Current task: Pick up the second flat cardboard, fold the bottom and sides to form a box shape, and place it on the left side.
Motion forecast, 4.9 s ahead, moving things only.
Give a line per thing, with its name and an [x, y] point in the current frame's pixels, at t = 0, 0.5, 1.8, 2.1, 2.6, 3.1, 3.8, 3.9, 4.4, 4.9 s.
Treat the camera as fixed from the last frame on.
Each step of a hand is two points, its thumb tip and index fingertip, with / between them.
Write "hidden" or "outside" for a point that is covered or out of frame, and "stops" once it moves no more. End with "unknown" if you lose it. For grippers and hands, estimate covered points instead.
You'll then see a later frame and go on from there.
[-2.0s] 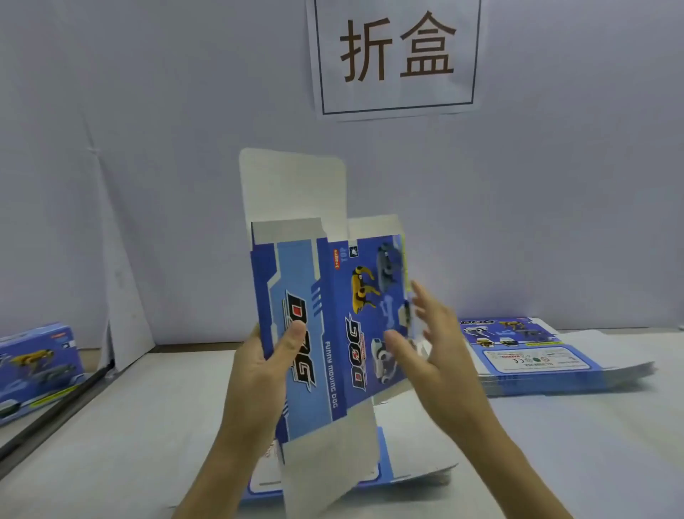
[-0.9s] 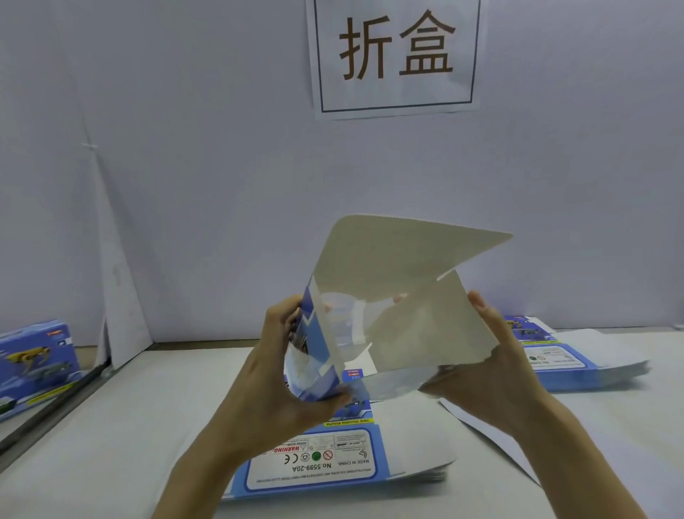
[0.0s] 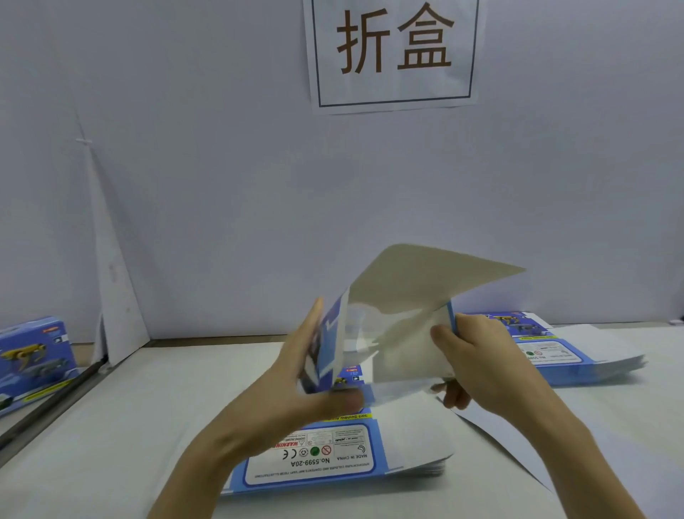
blue toy dog cardboard box: [383, 342] [375, 350] [333, 314] [337, 331] [362, 335] [340, 331] [325, 341] [324, 341] [320, 344] [303, 346]
left hand: [366, 409]/[330, 287] [349, 344]/[345, 330] [369, 375]/[294, 270] [377, 389]/[304, 273] [373, 414]/[310, 275] [368, 398]/[315, 270] [381, 408]/[331, 278] [379, 406]/[323, 275] [385, 424]/[364, 293] [384, 398]/[368, 310]
right hand: [441, 332]/[440, 362] [430, 333]/[440, 366] [378, 328]/[385, 356] [464, 279]/[467, 314] [418, 322]/[401, 328] [447, 306]/[439, 293] [448, 295]/[419, 298] [448, 297]/[429, 297] [441, 294]/[423, 294] [380, 332]/[368, 273]

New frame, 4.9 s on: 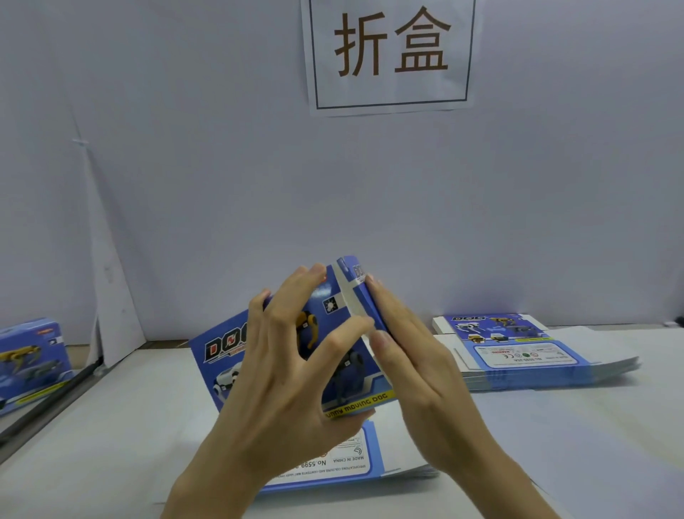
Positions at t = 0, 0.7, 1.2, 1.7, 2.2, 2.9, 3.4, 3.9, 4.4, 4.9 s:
blue toy dog cardboard box: [299, 348] [365, 349] [365, 355] [349, 334] [430, 393] [352, 393] [336, 362] [338, 363] [347, 399] [344, 404]
left hand: [379, 401]/[364, 312] [394, 371]/[360, 270] [370, 339]/[320, 254] [409, 394]/[304, 252] [374, 342]/[337, 243] [283, 308]/[272, 286] [278, 326]/[234, 264] [358, 358]/[306, 273] [290, 325]/[308, 319] [289, 328]/[316, 325]
right hand: [376, 334]/[364, 275] [404, 328]/[423, 299] [426, 299]/[416, 277] [388, 352]/[376, 277] [487, 275]/[487, 269] [409, 326]/[392, 261] [425, 336]/[394, 315] [409, 298]/[437, 241] [413, 308]/[395, 298] [406, 363]/[390, 323]

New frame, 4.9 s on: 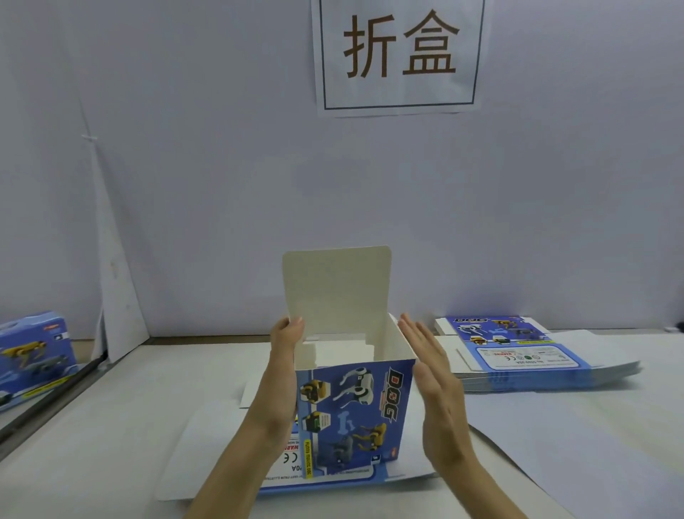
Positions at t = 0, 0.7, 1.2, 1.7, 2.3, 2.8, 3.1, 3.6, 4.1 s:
blue toy dog cardboard box: [351, 401] [349, 396] [348, 386] [343, 384] [348, 377] [354, 380] stops
left hand: [298, 326]/[322, 323] [285, 340]/[313, 328] [321, 343]/[291, 300] [343, 383]/[306, 324] [392, 420]/[301, 330] [394, 419]/[301, 340] [399, 419]/[301, 342] [397, 420]/[298, 342] [394, 416]/[299, 345]
right hand: [413, 362]/[396, 323] [403, 349]/[392, 321] [384, 361]/[392, 320] [373, 375]/[399, 312] [407, 354]/[397, 322] [395, 256]/[402, 259] [394, 356]/[391, 363] [408, 272]/[400, 268] [399, 266]/[389, 256]

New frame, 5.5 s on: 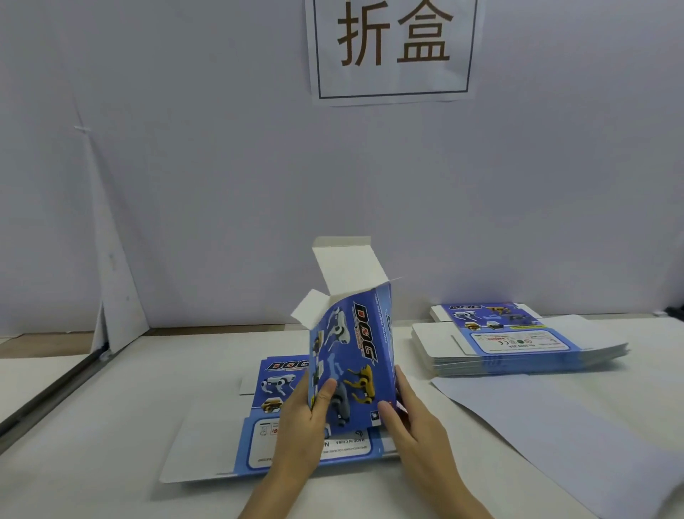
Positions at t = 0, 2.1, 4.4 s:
blue toy dog cardboard box: [351, 358] [364, 368] [334, 321]
left hand: [334, 383]/[333, 374] outside [290, 449]/[265, 335]
right hand: [378, 405]/[393, 362] outside [347, 344]/[344, 315]

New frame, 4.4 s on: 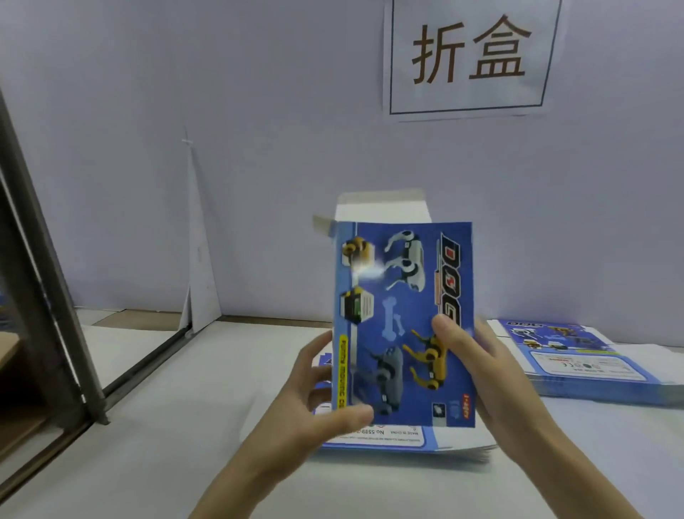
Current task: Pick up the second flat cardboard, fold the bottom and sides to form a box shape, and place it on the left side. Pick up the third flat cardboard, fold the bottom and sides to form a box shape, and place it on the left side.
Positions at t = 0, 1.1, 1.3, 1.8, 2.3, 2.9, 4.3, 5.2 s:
blue toy dog cardboard box: [404, 321] [148, 306] stops
blue toy dog cardboard box: [369, 433] [370, 400] [370, 404] [372, 410] [378, 415] [379, 323] [446, 312] [415, 304]
left hand: [370, 423]/[344, 327] [364, 441]/[373, 400] [340, 485]/[362, 442] [338, 503]/[361, 457] [376, 449]/[379, 435] [341, 328]/[346, 321] [402, 323]/[389, 300] [366, 295]/[370, 280]
right hand: [423, 340]/[415, 316] [413, 444]/[400, 426] [419, 443]/[405, 430] [424, 437]/[422, 441] [434, 408]/[422, 399] [472, 340]/[478, 294] [474, 311]/[463, 303] [445, 310]/[467, 266]

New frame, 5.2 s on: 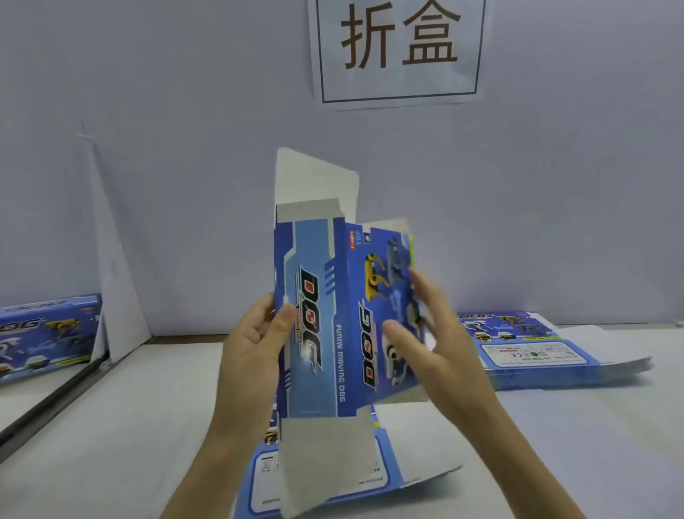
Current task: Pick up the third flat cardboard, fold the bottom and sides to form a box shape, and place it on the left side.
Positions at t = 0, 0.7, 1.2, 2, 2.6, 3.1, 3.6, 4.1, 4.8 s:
blue toy dog cardboard box: [342, 318] [364, 287] [377, 329] [379, 328] [375, 344] [351, 342] [364, 343] [358, 319] [365, 332]
left hand: [290, 309]/[297, 289] [338, 388]/[298, 281] [366, 389]/[318, 291] [373, 364]/[321, 258] [353, 325]/[346, 292] [298, 328]/[305, 349] [303, 321]/[312, 364] [404, 407]/[302, 252] [379, 418]/[299, 249]
right hand: [383, 318]/[404, 265] [463, 271]/[420, 282] [444, 302]/[395, 299] [435, 337]/[433, 366] [420, 339]/[428, 371] [392, 328]/[408, 361] [400, 323]/[406, 344] [424, 295]/[414, 312] [420, 315]/[402, 326]

